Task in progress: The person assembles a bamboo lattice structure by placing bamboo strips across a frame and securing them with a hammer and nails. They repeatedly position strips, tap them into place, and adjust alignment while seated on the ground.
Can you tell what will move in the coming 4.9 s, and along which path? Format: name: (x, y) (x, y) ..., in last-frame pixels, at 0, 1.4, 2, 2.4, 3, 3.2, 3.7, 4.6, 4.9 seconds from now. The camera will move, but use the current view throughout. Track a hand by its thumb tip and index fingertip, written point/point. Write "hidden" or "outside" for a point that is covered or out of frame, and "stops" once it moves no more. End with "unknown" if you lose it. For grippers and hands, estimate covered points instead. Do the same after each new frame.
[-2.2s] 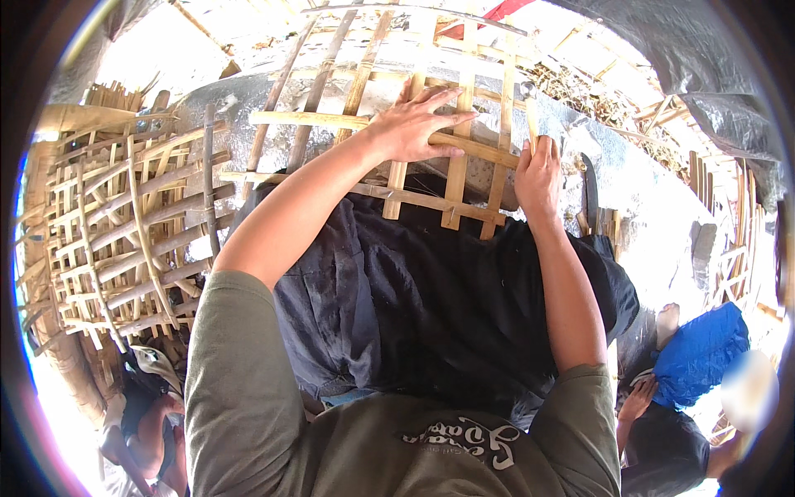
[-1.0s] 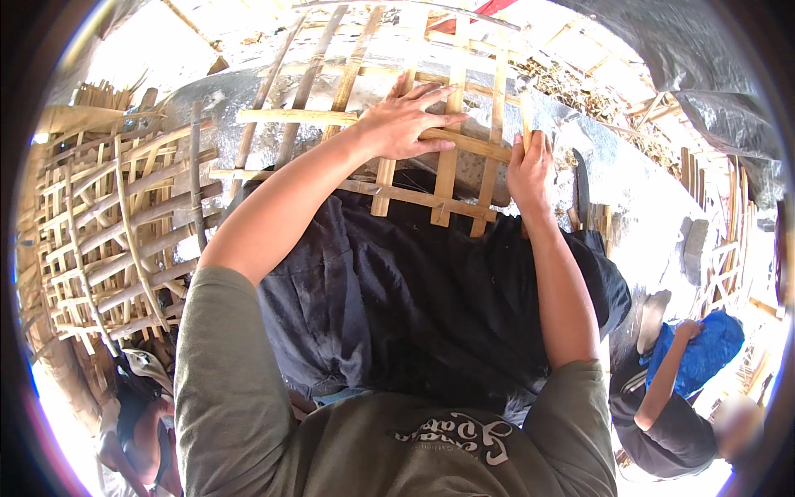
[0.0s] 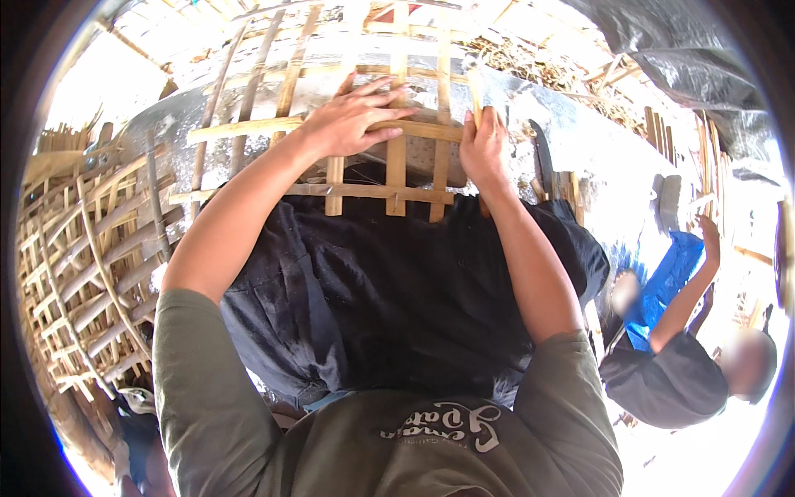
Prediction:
wooden-handled hammer: (477, 99) (477, 103) (472, 102) (478, 98) (456, 107) (455, 111) (441, 109) stops
left hand: (401, 137)/(414, 110) (404, 132)/(419, 108) (428, 131)/(442, 107) (429, 130)/(447, 105) (430, 134)/(434, 99) (429, 135)/(434, 100) (435, 133)/(433, 107) stops
right hand: (469, 115)/(479, 117) (469, 118)/(478, 122) (465, 121)/(474, 122) (471, 120)/(481, 122) (456, 138)/(466, 136) (457, 139)/(465, 137) (459, 132)/(463, 129) stops

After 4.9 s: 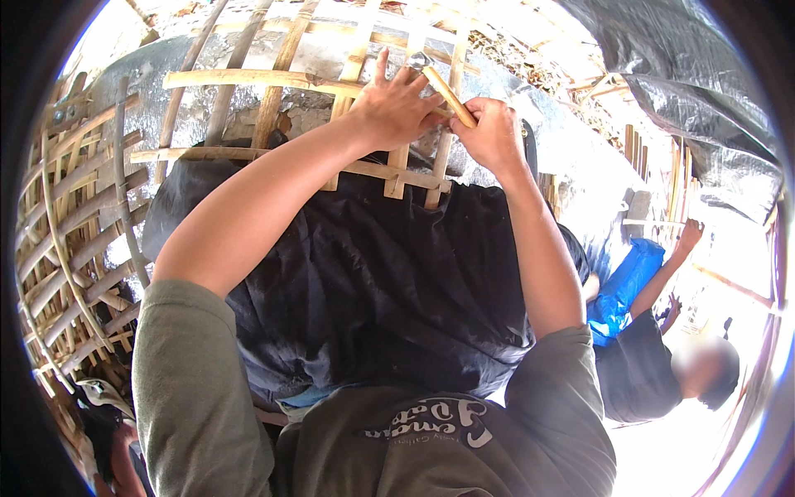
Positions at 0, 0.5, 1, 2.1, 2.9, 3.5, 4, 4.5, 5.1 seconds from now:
wooden-handled hammer: (448, 96) (449, 96) (449, 95) (451, 102) (457, 107) (548, 124) (530, 123) (508, 134) (503, 132)
left hand: (441, 120)/(440, 95) (433, 118)/(442, 106) (445, 122)/(445, 113) (451, 118)/(445, 113) (440, 116)/(437, 112) (445, 122)/(435, 115) stops
right hand: (455, 119)/(461, 116) (451, 124)/(460, 121) (454, 125)/(457, 120) (448, 131)/(461, 108) (447, 129)/(464, 107) (540, 97)/(535, 86) (537, 141)/(539, 123) (518, 150)/(519, 132) (512, 153)/(512, 129)

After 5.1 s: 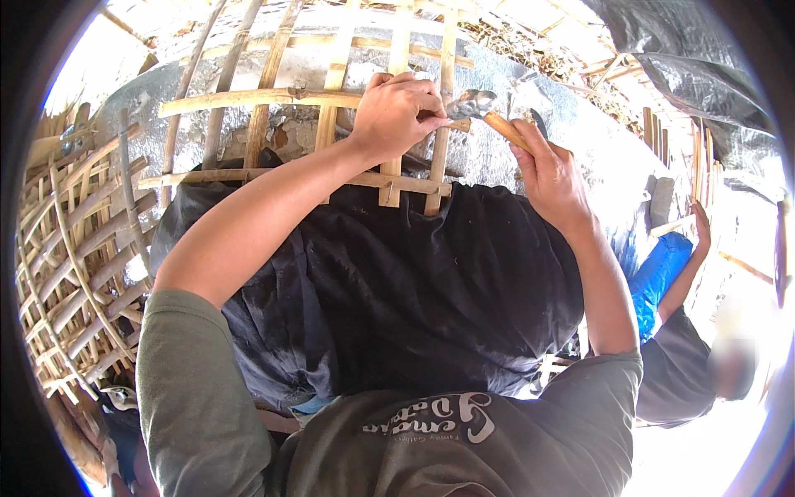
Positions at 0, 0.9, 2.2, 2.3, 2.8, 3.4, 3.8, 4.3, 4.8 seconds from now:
wooden-handled hammer: (503, 127) (497, 127) (500, 134) (507, 132) (495, 130) (484, 84) (475, 94) stops
left hand: (443, 121)/(433, 119) (446, 123)/(433, 119) (441, 129)/(433, 126) (437, 128)/(431, 125) (437, 124)/(429, 122) (437, 124)/(436, 119) (436, 124)/(437, 115) (426, 113)/(434, 92) (424, 120)/(422, 102)
right hand: (514, 149)/(513, 122) (510, 147)/(510, 126) (507, 145)/(506, 127) (507, 145)/(508, 129) (505, 145)/(509, 133) (446, 116)/(482, 99) (439, 119)/(472, 109) stops

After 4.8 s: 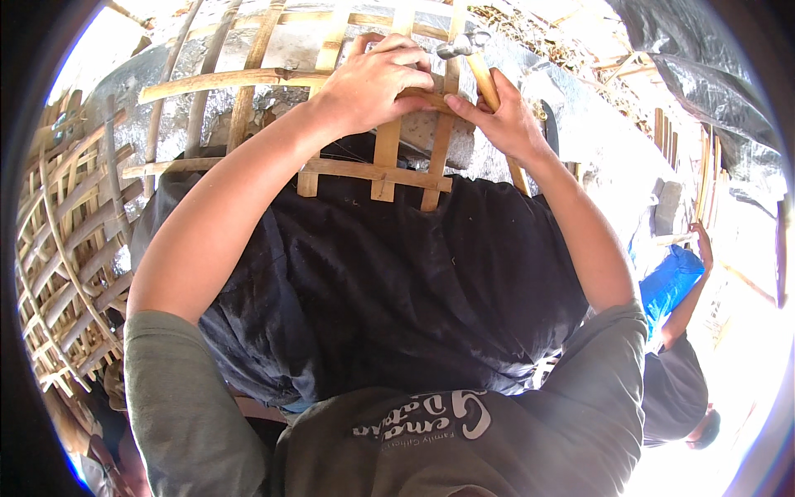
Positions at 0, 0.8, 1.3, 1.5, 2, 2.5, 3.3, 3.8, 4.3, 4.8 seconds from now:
wooden-handled hammer: (483, 81) (485, 83) (487, 80) (500, 77) (521, 119) (510, 126) (501, 110) (485, 68) (484, 80) (484, 82)
left hand: (426, 105)/(425, 86) (429, 103)/(425, 86) (429, 102)/(422, 87) (430, 103)/(424, 87) (425, 105)/(420, 90) (426, 106)/(419, 90) (429, 106)/(420, 89) (432, 104)/(425, 86) (432, 102)/(429, 85) (423, 122)/(442, 108)
right hand: (445, 103)/(478, 97) (447, 104)/(480, 97) (459, 92)/(481, 98) (492, 82)/(500, 89) (519, 131)/(524, 116) (514, 134)/(518, 119) (504, 123)/(513, 116) (443, 100)/(481, 91) (446, 105)/(481, 104) (446, 105)/(480, 106)

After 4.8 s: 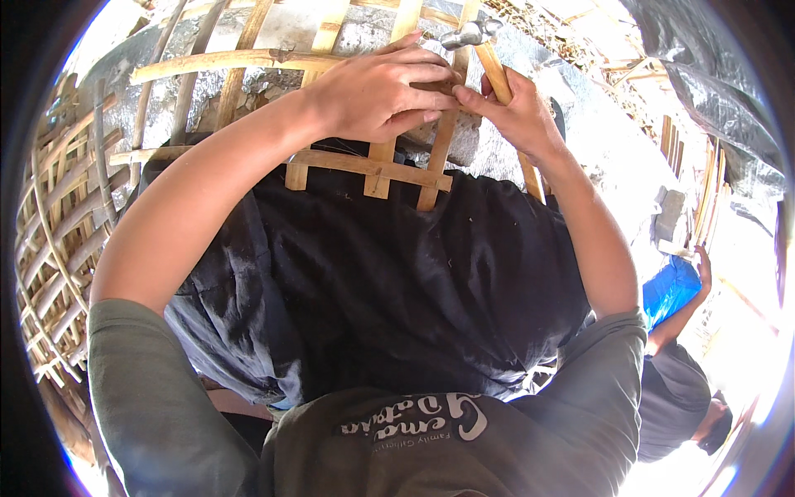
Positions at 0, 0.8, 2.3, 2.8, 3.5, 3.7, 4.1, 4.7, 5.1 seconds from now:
wooden-handled hammer: (494, 75) (524, 71) (510, 115) (508, 118) (512, 123) (514, 124) (519, 117) (545, 114) (520, 82)
left hand: (426, 113)/(448, 100) (438, 128)/(474, 101) (431, 122)/(465, 102) (426, 124)/(466, 105) (427, 125)/(460, 106) (428, 126)/(459, 106) (430, 127)/(457, 107) (430, 128)/(473, 109) (425, 133)/(466, 108)
right hand: (452, 96)/(488, 100) (504, 83)/(515, 77) (517, 130)/(526, 116) (519, 134)/(527, 119) (515, 140)/(524, 123) (518, 144)/(527, 124) (520, 137)/(526, 127) (507, 121)/(532, 114) (473, 105)/(508, 94)

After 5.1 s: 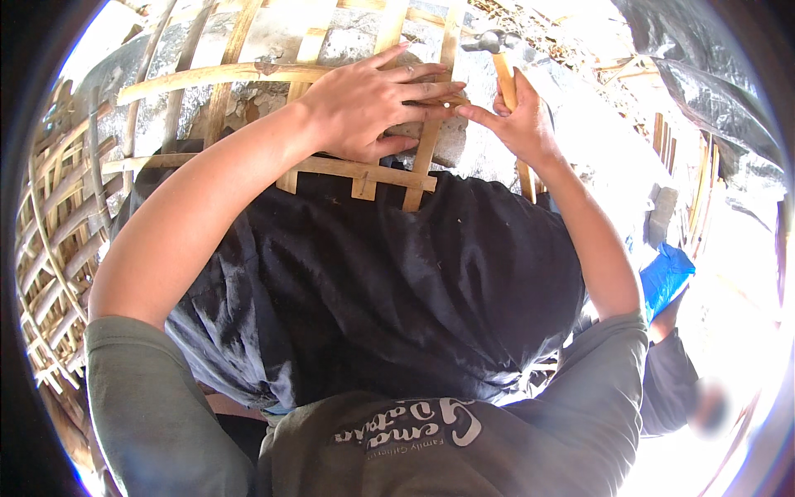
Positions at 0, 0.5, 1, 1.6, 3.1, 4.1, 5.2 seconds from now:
wooden-handled hammer: (506, 82) (489, 93) (485, 93) (487, 89) (508, 162) (501, 160) (523, 181)
left hand: (411, 136)/(451, 110) (402, 117)/(435, 108) (395, 51)/(401, 25) (407, 57)/(371, 13) (403, 57)/(368, 18) (407, 58)/(368, 20) (410, 48)/(379, 11)
right hand: (459, 106)/(495, 94) (454, 106)/(482, 103) (450, 108)/(478, 101) (449, 109)/(478, 102) (517, 161)/(522, 151) (495, 157)/(512, 150) (505, 157)/(517, 148)

